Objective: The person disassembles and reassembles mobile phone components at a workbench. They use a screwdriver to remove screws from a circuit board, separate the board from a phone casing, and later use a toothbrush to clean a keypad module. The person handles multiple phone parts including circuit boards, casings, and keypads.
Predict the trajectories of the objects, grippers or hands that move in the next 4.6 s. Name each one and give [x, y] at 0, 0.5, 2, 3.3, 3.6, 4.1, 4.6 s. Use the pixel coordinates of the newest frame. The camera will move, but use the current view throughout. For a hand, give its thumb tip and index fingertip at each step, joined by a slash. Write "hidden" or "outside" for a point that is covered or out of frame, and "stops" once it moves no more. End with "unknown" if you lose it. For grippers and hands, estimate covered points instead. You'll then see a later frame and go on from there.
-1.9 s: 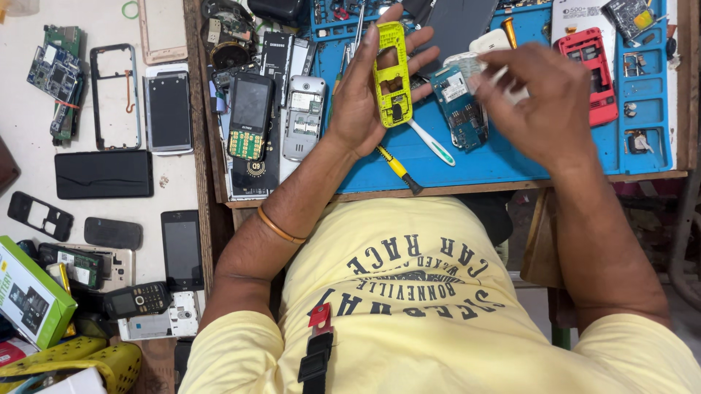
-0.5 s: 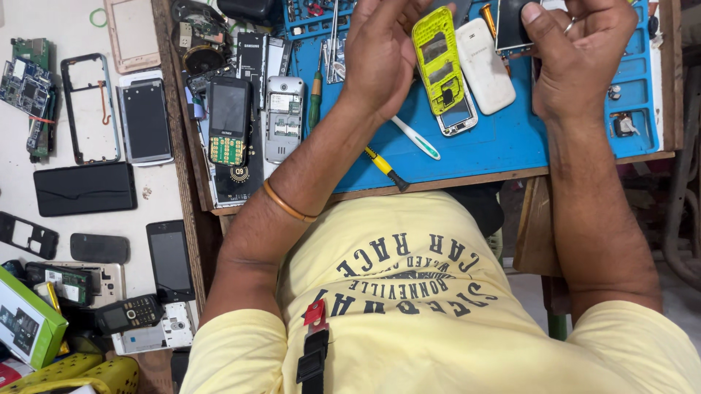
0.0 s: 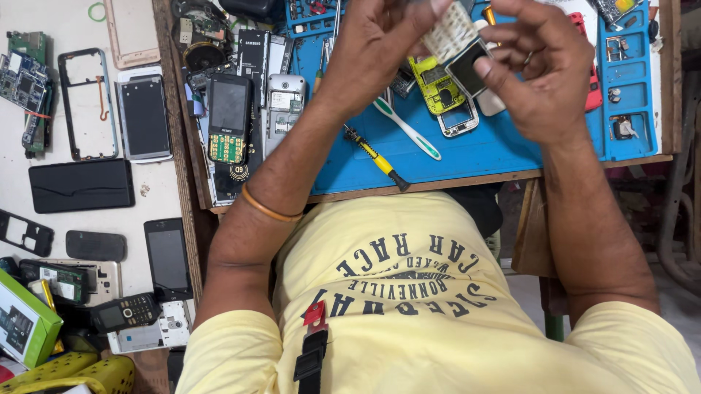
yellow-green phone casing: [436, 74] [424, 64] [405, 19] stops
phone circuit board with screen: [460, 46] [332, 9] [346, 41] [321, 37] [333, 33] [336, 39] [330, 38]
white and green toothbrush: [405, 127] [405, 127] [405, 127] [382, 68] [382, 58] [373, 78] [389, 69]
white phone front frame with keypad: [452, 106] [446, 111] [459, 74] [448, 67] stops
white phone back cover: [487, 77] [487, 77] [494, 48] [485, 35] stops
left hand: [431, 16]/[438, 6] [313, 9]/outside [344, 46]/outside [289, 29]/[313, 0] [295, 30]/outside [297, 31]/outside [287, 29]/outside
right hand: [481, 62]/[505, 15] [423, 114]/[441, 50] [478, 69]/[441, 37] [419, 99]/[402, 73] [429, 80]/[407, 63] [422, 87]/[397, 71] [436, 83]/[411, 73]

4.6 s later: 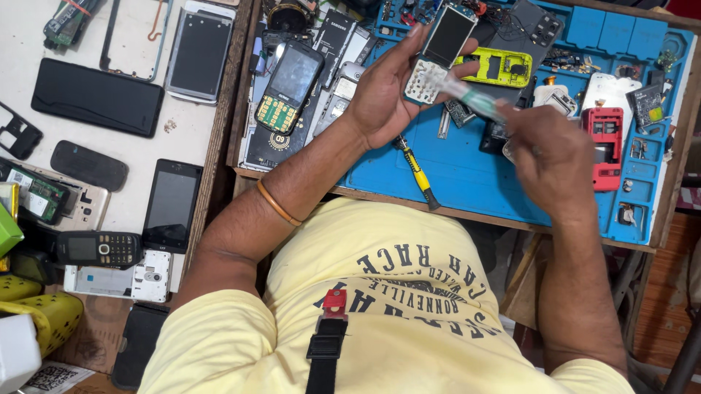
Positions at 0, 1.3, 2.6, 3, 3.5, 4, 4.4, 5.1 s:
phone circuit board with screen: [440, 55] [441, 53] [459, 87] [479, 98] [484, 115] [478, 112] [477, 124] [483, 125]
white and green toothbrush: [478, 102] [509, 79] [498, 81] [547, 52] [509, 70] [524, 82] stops
left hand: [409, 31]/[455, 21] [430, 56]/[426, 10] [449, 78]/[455, 41] [464, 99]/[473, 59] [472, 109]/[483, 79] [472, 146]/[491, 88] [469, 161]/[487, 106] [470, 162]/[483, 111]
right hand: [512, 128]/[498, 112] [529, 114]/[529, 93] [531, 115]/[526, 83] [544, 111]/[538, 89] [511, 121]/[506, 115] [493, 135]/[509, 117] [482, 141]/[504, 106] [478, 142]/[504, 107]

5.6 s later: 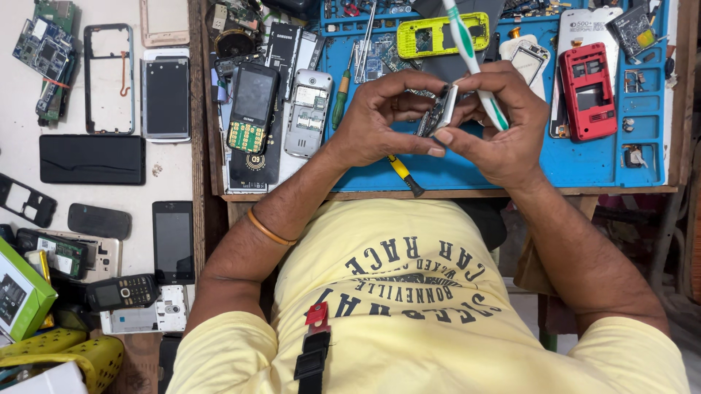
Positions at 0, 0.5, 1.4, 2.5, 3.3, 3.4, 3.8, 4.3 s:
phone circuit board with screen: [440, 111] [438, 112] [426, 96] [445, 108] [432, 101] [431, 101] [438, 96] [437, 106]
white and green toothbrush: [471, 57] [464, 60] [446, 61] [459, 55] [449, 53] [443, 57] [459, 54] [468, 59]
left hand: [435, 151]/[441, 90] [434, 150]/[440, 92] [442, 121]/[426, 68] [434, 120]/[439, 93] [429, 114]/[415, 105] [430, 118]/[416, 102] [424, 104]/[418, 87] [420, 97]/[425, 74]
right hand: [442, 133]/[461, 87] [438, 132]/[456, 90] [450, 108]/[455, 85] [466, 90]/[461, 77] [427, 129]/[445, 65] [420, 135]/[441, 66] [421, 127]/[451, 63] [468, 90]/[465, 80]

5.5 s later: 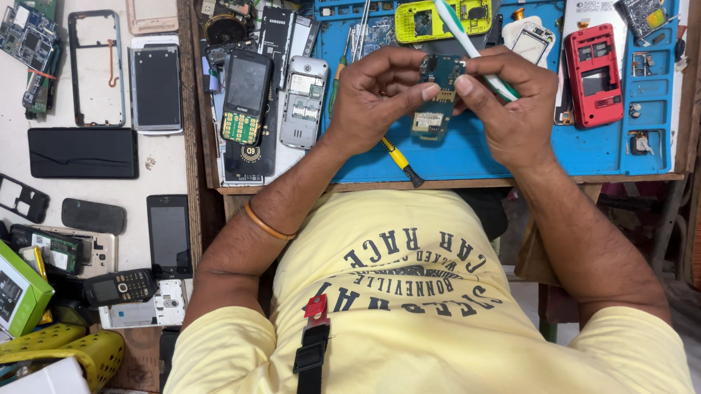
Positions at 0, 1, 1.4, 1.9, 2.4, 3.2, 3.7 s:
phone circuit board with screen: [437, 97] [401, 47] [377, 18] [383, 30] outside [370, 5] [394, 54]
white and green toothbrush: [469, 46] [438, 42] [446, 47] [430, 28] [420, 45] [418, 41] [445, 49]
left hand: [428, 91]/[430, 63] [372, 25]/[378, 6] [350, 5]/outside [357, 8]/outside outside [340, 2]/outside [381, 36]/[381, 21]
right hand: [464, 81]/[462, 71] [468, 84]/[459, 58] [475, 81]/[466, 47] [477, 75]/[456, 35] [461, 86]/[442, 50] [467, 82]/[445, 51] [498, 62]/[485, 44]

